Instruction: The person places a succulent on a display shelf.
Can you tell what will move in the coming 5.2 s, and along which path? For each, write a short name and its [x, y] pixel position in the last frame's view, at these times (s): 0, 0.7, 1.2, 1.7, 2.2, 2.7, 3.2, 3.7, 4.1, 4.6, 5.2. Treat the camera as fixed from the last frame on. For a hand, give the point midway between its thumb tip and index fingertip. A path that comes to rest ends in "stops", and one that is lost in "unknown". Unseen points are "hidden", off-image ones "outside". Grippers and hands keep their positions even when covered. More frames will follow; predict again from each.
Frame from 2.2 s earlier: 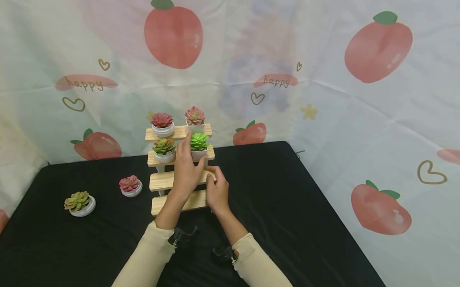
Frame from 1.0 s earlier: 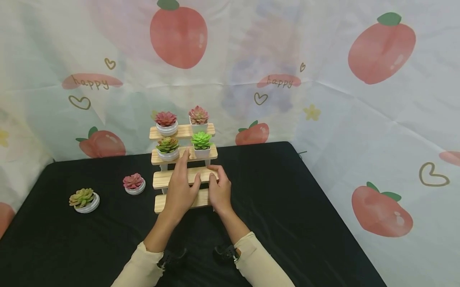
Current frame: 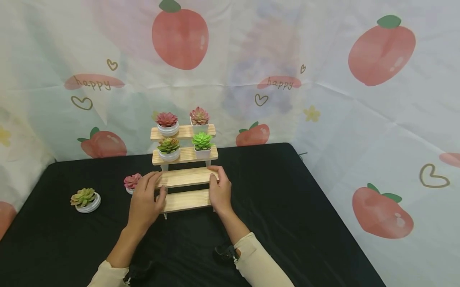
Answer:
olive-green succulent in round white pot: [86, 200] [86, 200] [86, 200] [87, 199] [89, 199] [92, 193] [104, 188] [119, 182] [133, 175] [145, 173] [160, 170]
left hand: [171, 179] [108, 187] [93, 195] [97, 198] [99, 198] [104, 192] [116, 188] [131, 181] [145, 175] [157, 173] [170, 171]

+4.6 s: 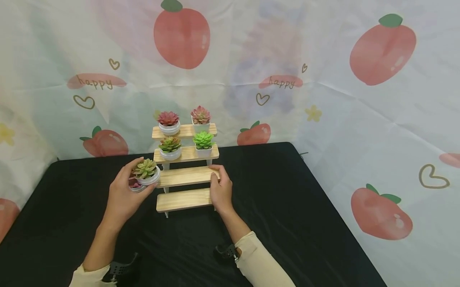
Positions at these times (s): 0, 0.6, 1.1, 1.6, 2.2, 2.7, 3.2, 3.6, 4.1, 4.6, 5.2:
olive-green succulent in round white pot: [147, 171] [161, 169] [170, 170] stops
left hand: [158, 172] [172, 170] [181, 170] [183, 172] [183, 173] [183, 173] [182, 173] [180, 173] [166, 176] [146, 179] [142, 183]

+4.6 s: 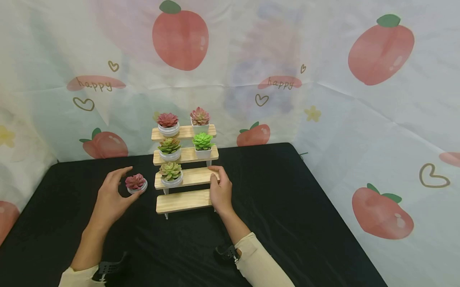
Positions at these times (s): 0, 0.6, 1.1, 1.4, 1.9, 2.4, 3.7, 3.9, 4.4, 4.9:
pink succulent in round white pot: [136, 184] [136, 184] [136, 184] [136, 183] [135, 184] [133, 184] [130, 171] [131, 169] [134, 166] [147, 165]
left hand: [145, 180] [141, 185] [146, 183] [146, 183] [145, 184] [143, 185] [142, 171] [142, 169] [147, 166] [159, 165]

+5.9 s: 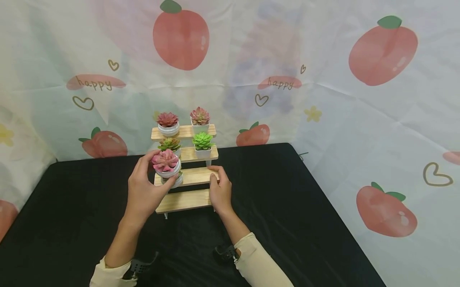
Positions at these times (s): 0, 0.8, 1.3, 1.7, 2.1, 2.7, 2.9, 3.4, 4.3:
pink succulent in round white pot: [167, 163] [188, 166] [201, 167] [206, 169] stops
left hand: [177, 164] [199, 167] [210, 167] [214, 169] stops

